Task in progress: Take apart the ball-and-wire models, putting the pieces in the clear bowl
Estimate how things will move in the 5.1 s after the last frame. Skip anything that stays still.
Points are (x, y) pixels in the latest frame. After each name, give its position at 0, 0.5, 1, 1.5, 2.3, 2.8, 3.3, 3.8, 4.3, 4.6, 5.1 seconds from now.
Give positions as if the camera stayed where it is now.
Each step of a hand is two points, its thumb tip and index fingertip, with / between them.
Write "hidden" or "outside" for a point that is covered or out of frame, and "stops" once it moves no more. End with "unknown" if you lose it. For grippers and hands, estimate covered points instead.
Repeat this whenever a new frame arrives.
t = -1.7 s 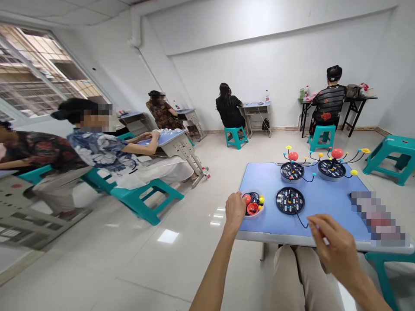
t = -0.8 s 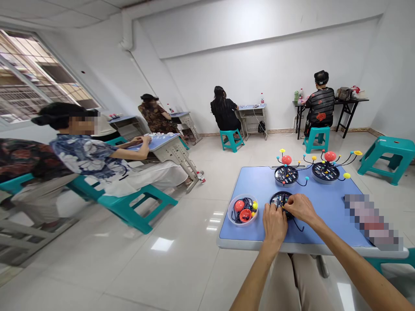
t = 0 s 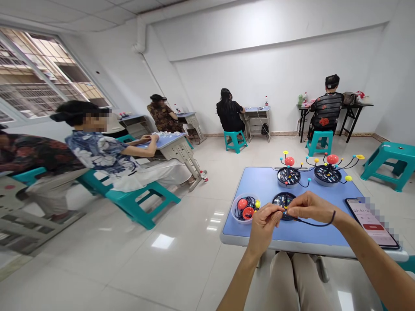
long curved black wire: (315, 225) (296, 230) (303, 241) (308, 240) (235, 220) (242, 205) hidden hidden hidden hidden hidden
short black wire: hidden hidden hidden hidden (282, 234) (260, 203) (274, 206) (289, 210) hidden hidden hidden
left hand: (281, 211)/(284, 214) (276, 239)/(278, 238) (290, 260)/(294, 254) (296, 269)/(303, 260) (235, 220)/(237, 219) (239, 208)/(239, 207) (242, 211)/(240, 209) (261, 221)/(263, 217) (283, 209)/(285, 206) stops
right hand: (290, 211)/(293, 220) (297, 229)/(293, 233) (307, 233)/(301, 240) (308, 228)/(306, 239) (277, 225)/(280, 236) (264, 208)/(267, 219) (254, 204)/(254, 206) (287, 209)/(286, 212) (286, 202)/(288, 209) (286, 201)/(287, 208) (286, 199)/(283, 205)

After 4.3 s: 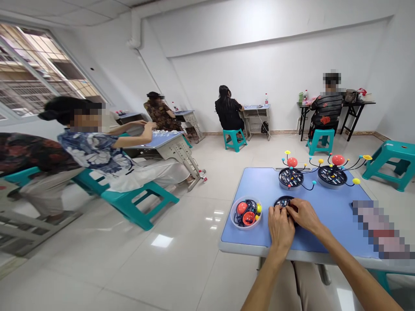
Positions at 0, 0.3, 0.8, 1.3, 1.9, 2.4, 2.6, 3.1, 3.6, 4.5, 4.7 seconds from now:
black round model base: (285, 207) (285, 208) (285, 207) (284, 207) (288, 212) (289, 213) (289, 213) (290, 211) (292, 213) (291, 213) (291, 217)
short black wire: hidden hidden hidden hidden (298, 203) (300, 207) (288, 196) (251, 201) hidden hidden hidden
left hand: (286, 214)/(288, 210) (287, 211)/(289, 213) (286, 211)/(288, 212) (285, 212)/(287, 211) (289, 215)/(288, 212) (281, 216)/(285, 209) (277, 221)/(281, 211) (278, 223)/(281, 208) (278, 223)/(280, 210) (273, 220)/(277, 214) (274, 223)/(278, 215)
right hand: (289, 206)/(291, 214) (289, 205)/(290, 213) (289, 203)/(286, 210) (289, 203)/(286, 209) (299, 202)/(295, 206) (299, 209)/(298, 205) (285, 201)/(285, 199) (253, 201)/(252, 202) (256, 203)/(256, 205) (305, 210)/(305, 213) (308, 214)/(305, 215)

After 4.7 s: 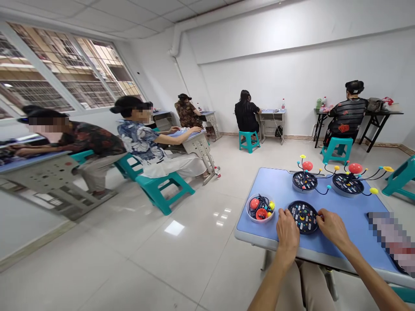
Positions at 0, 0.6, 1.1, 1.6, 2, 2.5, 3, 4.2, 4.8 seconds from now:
black round model base: (303, 217) (269, 203) (261, 204) (262, 207) (262, 207) (264, 199) (271, 180) (276, 175) (279, 175)
clear bowl of balls and wires: (260, 209) (260, 209) (260, 209) (262, 217) (261, 216) (263, 207) (271, 187) (276, 182) (278, 182)
ball-and-wire solar system model: (305, 181) (305, 181) (305, 181) (305, 181) (305, 181) (305, 181) (303, 180) (306, 204) (305, 213)
clear plastic bowl: hidden hidden hidden hidden hidden hidden (302, 188) (305, 214) (303, 225)
large red ball: (307, 166) (307, 166) (307, 166) (307, 166) (307, 166) (307, 166) (306, 165) (310, 188) (308, 197)
small teal ball: hidden hidden hidden hidden hidden hidden hidden (297, 187) (293, 196)
yellow ringed ball: (303, 156) (303, 156) (303, 156) (303, 156) (303, 156) (303, 156) (302, 155) (296, 173) (291, 179)
left hand: (286, 220)/(290, 213) (252, 203)/(254, 198) (246, 203)/(248, 201) (248, 208)/(250, 207) (249, 206)/(249, 206) (249, 198)/(251, 198) (259, 178)/(259, 176) (278, 182)/(267, 171) (285, 205)/(282, 198)
right hand: (320, 216)/(317, 218) (285, 198)/(283, 201) (275, 200)/(271, 198) (275, 197)/(275, 203) (274, 198)/(272, 203) (276, 193)/(276, 199) (307, 190)/(307, 198) (316, 213)/(318, 218) (315, 223)/(320, 229)

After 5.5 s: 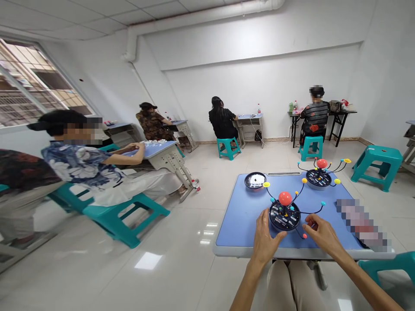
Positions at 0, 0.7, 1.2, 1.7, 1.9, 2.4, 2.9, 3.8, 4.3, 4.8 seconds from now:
ball-and-wire solar system model: (285, 215) (283, 214) (283, 214) (282, 213) (282, 213) (281, 212) (281, 210) (319, 210) (316, 216) (304, 210)
clear plastic bowl: (285, 228) hidden hidden hidden hidden hidden hidden (278, 214) (277, 214) (265, 215)
large red ball: (285, 199) (282, 197) (281, 196) (280, 196) (280, 196) (276, 194) (278, 192) (323, 192) (317, 196) (305, 194)
small teal ball: (272, 200) (269, 198) (269, 197) (267, 197) (267, 197) (264, 194) (265, 192) hidden hidden hidden
yellow ringed ball: (267, 185) (267, 182) (268, 181) (269, 180) (268, 181) (266, 180) (264, 178) (303, 175) (298, 184) (293, 179)
left hand: (283, 231)/(268, 208) (288, 230)/(269, 201) (288, 232)/(266, 201) (286, 227)/(265, 201) (284, 226)/(265, 201) (285, 227)/(265, 201) (284, 225)/(266, 201) (316, 226)/(303, 198) (291, 221)/(286, 204) (272, 226)/(269, 213)
right hand: (305, 224)/(306, 225) (295, 212)/(300, 223) (297, 214)/(297, 224) (293, 220)/(293, 223) (290, 225)/(283, 227) (291, 221)/(283, 225) (291, 221)/(283, 223) (334, 228)/(324, 226) (326, 229)/(317, 227) (312, 222)/(304, 225)

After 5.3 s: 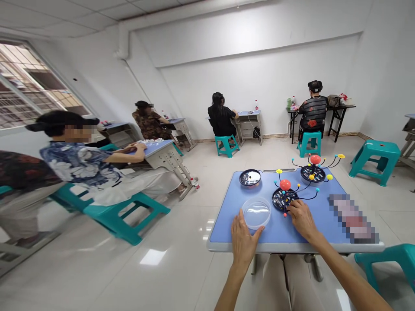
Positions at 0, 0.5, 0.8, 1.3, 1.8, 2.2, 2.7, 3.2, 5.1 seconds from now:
clear plastic bowl: (255, 213) (250, 208) stops
large red ball: (285, 185) (282, 184) (282, 184) (280, 182) (280, 183) (280, 184) (279, 184) (279, 183) (249, 211)
left hand: (259, 225)/(240, 209) (254, 218)/(238, 206) (260, 205)/(259, 200) (277, 194)/(283, 191) (281, 193)/(284, 192) (280, 194)/(284, 194) (281, 195)/(284, 196) (283, 193)/(284, 196) (280, 189)/(278, 188)
right hand: (291, 210)/(285, 212) (294, 213)/(283, 211) (290, 185)/(285, 182) (278, 185)/(282, 185) (281, 186)/(283, 188) (281, 187)/(283, 187) (281, 187)/(282, 187) (282, 187)/(282, 187) (263, 180)/(263, 183)

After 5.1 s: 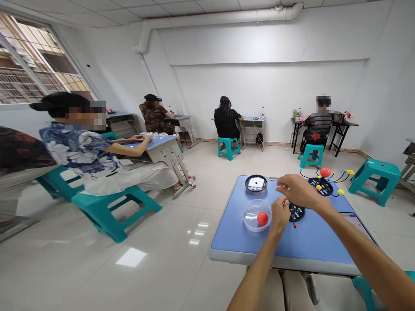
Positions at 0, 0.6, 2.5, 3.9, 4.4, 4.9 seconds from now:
yellow ringed ball: (287, 180) (287, 180) (287, 180) (280, 174) (271, 189) (260, 209)
left hand: (289, 199)/(286, 198) (286, 191)/(290, 193) (284, 190)/(283, 188) (284, 189)/(287, 193) unknown
right hand: (277, 188)/(277, 190) (288, 185)/(287, 187) (262, 191)/(262, 192) (279, 178)/(277, 177) (254, 210)/(261, 208) (279, 183)/(279, 187)

